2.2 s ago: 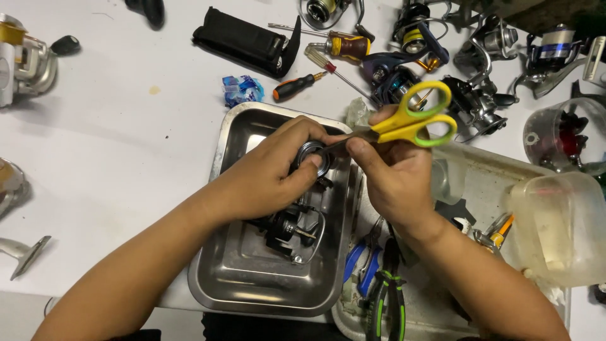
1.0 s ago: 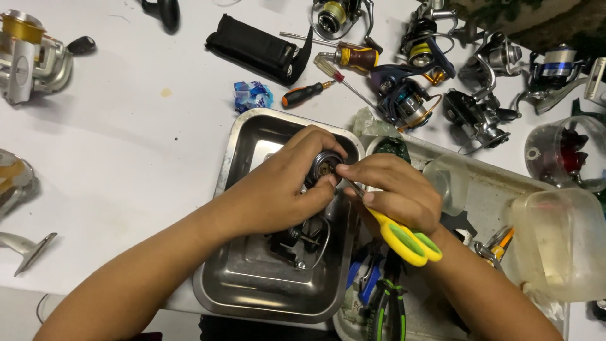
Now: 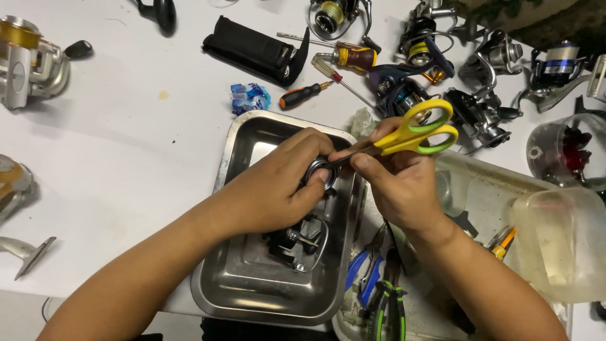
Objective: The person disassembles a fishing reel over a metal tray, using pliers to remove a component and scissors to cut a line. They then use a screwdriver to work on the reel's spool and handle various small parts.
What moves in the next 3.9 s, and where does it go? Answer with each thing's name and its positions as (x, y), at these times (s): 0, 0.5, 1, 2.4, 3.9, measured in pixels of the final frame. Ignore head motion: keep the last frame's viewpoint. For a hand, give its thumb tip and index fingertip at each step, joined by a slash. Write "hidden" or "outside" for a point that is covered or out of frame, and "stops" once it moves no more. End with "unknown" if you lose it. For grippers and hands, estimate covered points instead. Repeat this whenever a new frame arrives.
yellow and green scissors: (402, 135) (411, 128) (402, 141) (415, 242) (415, 242)
reel spool with blue line: (318, 172) (315, 169) (304, 152) (302, 147) (327, 158)
left hand: (327, 174)/(332, 163) (333, 171)/(334, 160) (336, 162)/(310, 153) (315, 172)/(315, 130) (317, 182)/(337, 133)
right hand: (358, 157)/(372, 139) (370, 152)/(382, 131) (366, 151)/(376, 138) (435, 229)/(436, 219) (338, 144)/(324, 142)

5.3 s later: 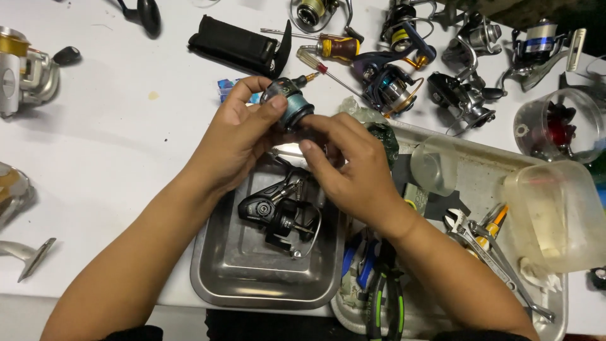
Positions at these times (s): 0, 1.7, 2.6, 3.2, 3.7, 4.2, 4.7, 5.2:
reel spool with blue line: (288, 102) (282, 126) (278, 118) (273, 106) (281, 109) (276, 105) (271, 101) (272, 102)
thin metal tweezers: (289, 34) (289, 34) (281, 0) (365, 23) (304, 121) hidden hidden hidden
small brass washer: hidden hidden hidden (274, 108) (289, 120) hidden hidden hidden
left hand: (280, 102)/(273, 91) (293, 145)/(294, 109) (290, 127)/(293, 103) (263, 96)/(279, 82) (275, 108)/(279, 85) (285, 115)/(275, 86) (279, 109)/(267, 79) (272, 107)/(266, 81)
right hand: (306, 143)/(304, 124) (437, 40)/(431, 42) (308, 18)/(310, 17) (386, 54)/(368, 50) (334, 133)/(319, 121) (333, 131)/(305, 111) (331, 139)/(291, 106) (331, 142)/(294, 104)

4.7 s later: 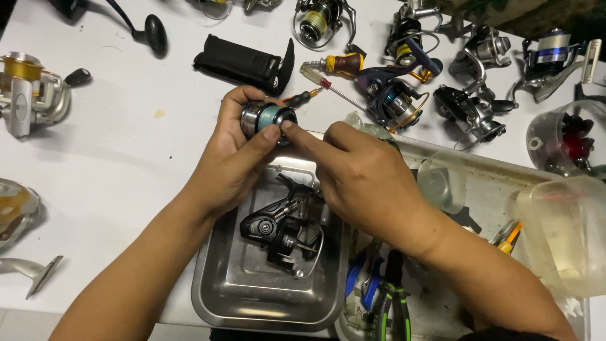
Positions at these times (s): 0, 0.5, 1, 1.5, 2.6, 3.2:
small brass washer: hidden hidden (305, 131) (306, 150) (300, 163) (301, 165)
left hand: (275, 130)/(264, 100) (269, 127)/(264, 101) (254, 112)/(262, 98) (244, 111)/(256, 94) (257, 113)/(272, 110) (252, 111)/(277, 108)
right hand: (329, 158)/(288, 126) (329, 161)/(290, 125) (350, 162)/(313, 132) (341, 180)/(308, 149) (332, 196)/(302, 161) (448, 187)/(437, 165)

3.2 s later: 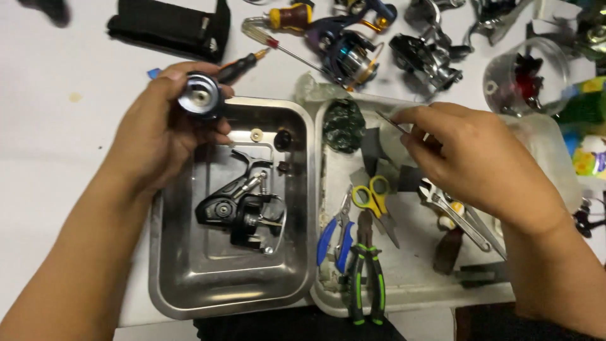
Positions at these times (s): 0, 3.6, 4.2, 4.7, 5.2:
reel spool with blue line: (200, 95) (227, 147) (231, 142) (214, 132) (220, 133)
brown-handled screwdriver: (450, 248) (450, 248) (450, 248) (455, 242) (478, 263)
left hand: (181, 79)/(213, 72) (233, 152)/(250, 122) (237, 150)/(248, 111) (221, 136)/(231, 109) (227, 136)/(237, 110)
right hand: (406, 140)/(394, 117) (226, 19)/(193, 6) (440, 154)/(460, 155) (463, 277)/(438, 255) (471, 295)/(462, 282)

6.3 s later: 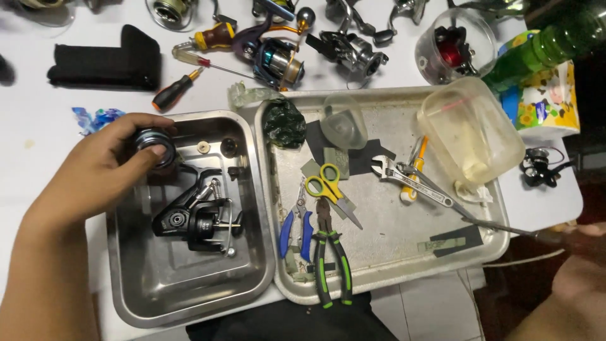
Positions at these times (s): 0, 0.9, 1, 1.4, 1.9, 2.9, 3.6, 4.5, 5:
reel spool with blue line: (154, 148) (179, 178) (180, 178) (166, 162) (170, 169) (178, 162) (178, 160) hidden hidden
brown-handled screwdriver: (559, 237) (370, 226) (363, 227) (354, 208) (384, 230) stops
stubby black and orange screwdriver: (175, 91) (175, 91) (175, 91) (175, 91) (173, 88) outside outside (466, 187) (404, 208)
left hand: (157, 150)/(169, 127) (187, 178)/(201, 136) (187, 176)/(201, 136) (172, 156)/(187, 132) (172, 164)/(191, 140) (184, 161)/(205, 140) (184, 155)/(200, 134) unknown
right hand: outside/(595, 231) (366, 243)/(353, 213) (357, 244)/(346, 217) (351, 222)/(346, 202) (188, 75)/(186, 69) outside outside (471, 207)/(468, 188) (444, 175)/(444, 164)

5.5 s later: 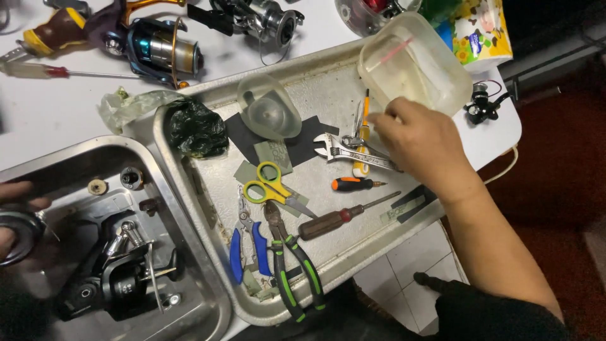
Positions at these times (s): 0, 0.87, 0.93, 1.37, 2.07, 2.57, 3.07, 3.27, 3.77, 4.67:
reel spool with blue line: (16, 234) (6, 231) (6, 229) (7, 227) (6, 224) (2, 221) (4, 222) (5, 222) (4, 231) (35, 227)
brown-handled screwdriver: (341, 217) (341, 217) (341, 217) (341, 217) (341, 217) (340, 223) (356, 245) (358, 241) (387, 159) (366, 137)
yellow and white screwdriver: (363, 144) (360, 168) (357, 167) (375, 204) (392, 199) (378, 223) (397, 236) (403, 231) (433, 177) (389, 166)
left hand: (24, 224)/(27, 189) (7, 222)/(21, 186) (8, 221)/(20, 186) (14, 216)/(24, 181) (23, 219)/(21, 177) (2, 213)/(16, 180) (4, 219)/(15, 181) (8, 219)/(19, 180) (5, 228)/(27, 189) (67, 248)/(61, 189)
right hand: (384, 127)/(375, 118) (357, 183)/(351, 177) (353, 186)/(349, 183) (377, 221)/(376, 193) (407, 204)/(401, 194) (391, 217)/(382, 215) (416, 230)/(400, 230) (422, 229)/(403, 226) (422, 183)/(422, 175) (390, 184)/(395, 171)

